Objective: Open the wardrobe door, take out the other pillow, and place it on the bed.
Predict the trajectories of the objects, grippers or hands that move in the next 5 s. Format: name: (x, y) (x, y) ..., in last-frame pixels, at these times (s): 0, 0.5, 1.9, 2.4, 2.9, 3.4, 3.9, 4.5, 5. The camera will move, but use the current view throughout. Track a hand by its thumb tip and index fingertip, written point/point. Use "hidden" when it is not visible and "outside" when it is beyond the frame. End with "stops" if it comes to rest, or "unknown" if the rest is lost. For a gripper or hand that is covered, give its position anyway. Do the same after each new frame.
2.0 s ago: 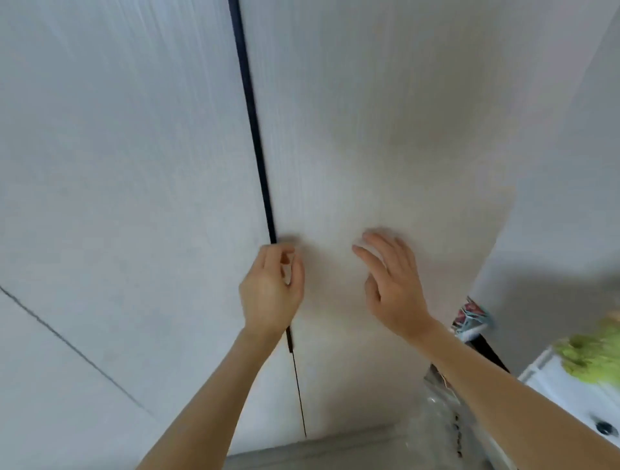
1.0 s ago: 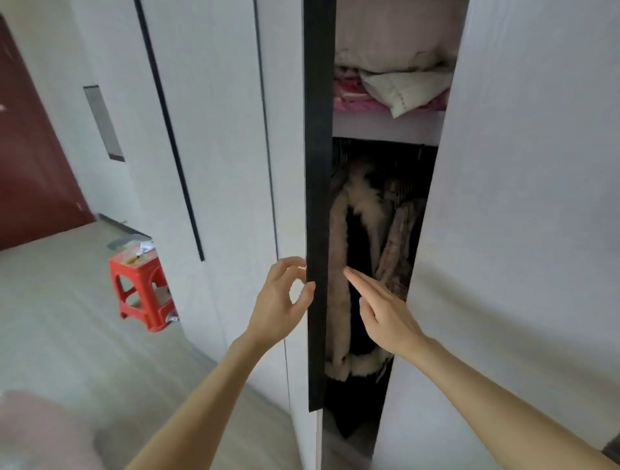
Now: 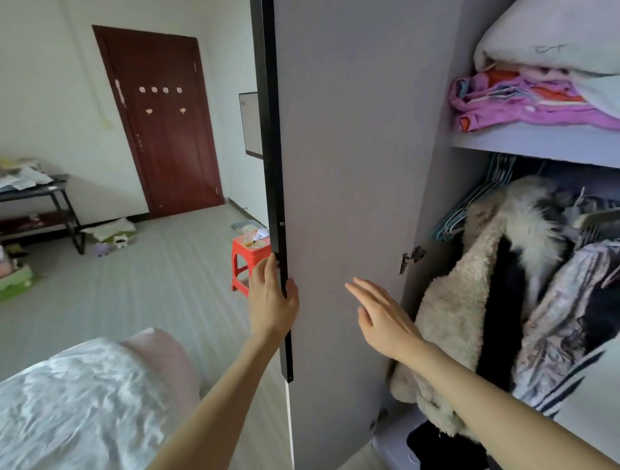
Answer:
wardrobe door with long black handle: (349, 213) outside stops
pale pink pillow with strawberry patch: (557, 34) (557, 34) (557, 34) (557, 34) (557, 34) (557, 34) outside outside outside
left hand: (290, 279)/(274, 252) (446, 306)/(440, 270) unknown
right hand: (358, 304)/(346, 279) (578, 343)/(558, 317) unknown

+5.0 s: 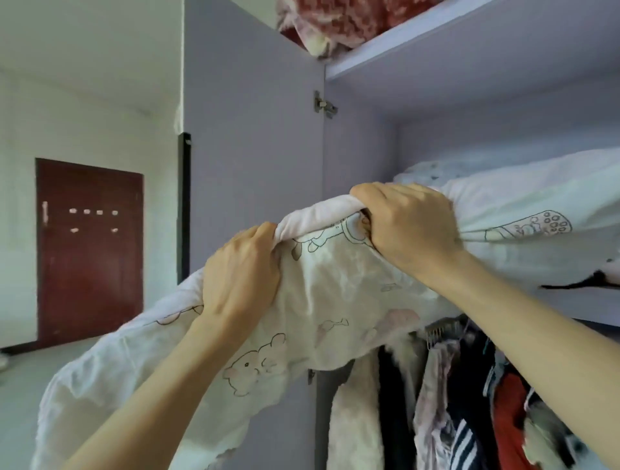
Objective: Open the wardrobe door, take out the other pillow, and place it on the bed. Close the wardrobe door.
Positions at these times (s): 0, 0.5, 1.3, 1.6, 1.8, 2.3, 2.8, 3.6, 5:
wardrobe door with long black handle: (252, 174) (252, 174) (252, 174) (252, 174) (252, 174) (243, 323) (362, 313) (363, 281) (386, 463)
pale pink pillow with strawberry patch: (320, 281) outside hidden hidden hidden hidden hidden hidden hidden
left hand: (267, 239)/(268, 247) outside outside (156, 405)/(136, 385) (181, 342)/(162, 321) (206, 361)/(206, 351) (395, 382)/(394, 340) (418, 362)/(424, 332) outside
right hand: (365, 213)/(367, 206) outside outside (215, 375)/(205, 353) (215, 357)/(206, 331) (256, 369)/(248, 346) (410, 357)/(405, 323) (449, 343)/(448, 318) outside

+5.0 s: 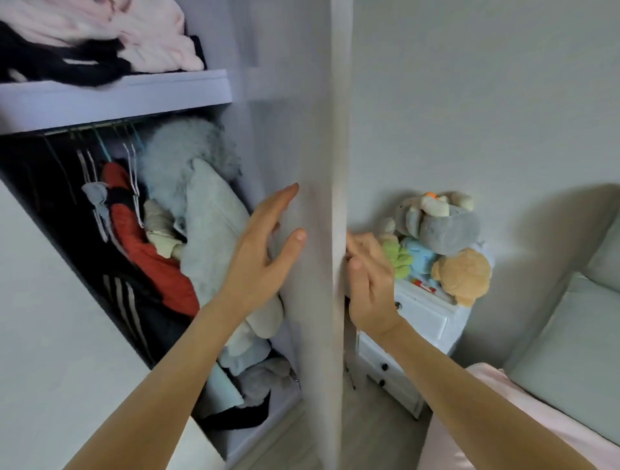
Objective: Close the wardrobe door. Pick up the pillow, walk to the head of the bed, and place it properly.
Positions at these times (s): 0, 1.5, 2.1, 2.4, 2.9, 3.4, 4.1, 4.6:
plain wardrobe door: (315, 223) (175, 160) (175, 160) hidden hidden hidden hidden hidden
left hand: (302, 226)/(298, 182) (56, 218)/(12, 206) outside outside unknown
right hand: (356, 242)/(337, 222) (139, 260)/(95, 228) (71, 391)/(28, 402) outside unknown

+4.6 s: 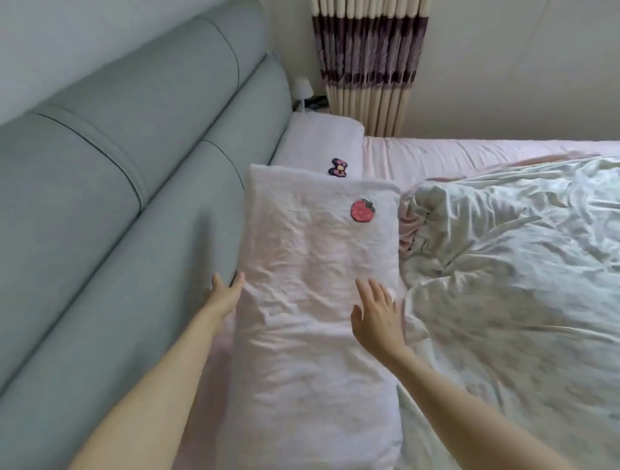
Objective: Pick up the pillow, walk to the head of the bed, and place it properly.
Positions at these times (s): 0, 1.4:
pale pink pillow with strawberry patch: (315, 320) (276, 291)
left hand: (242, 273)/(216, 273) (223, 307)/(218, 310)
right hand: (357, 305)/(361, 276) (336, 333)/(354, 323)

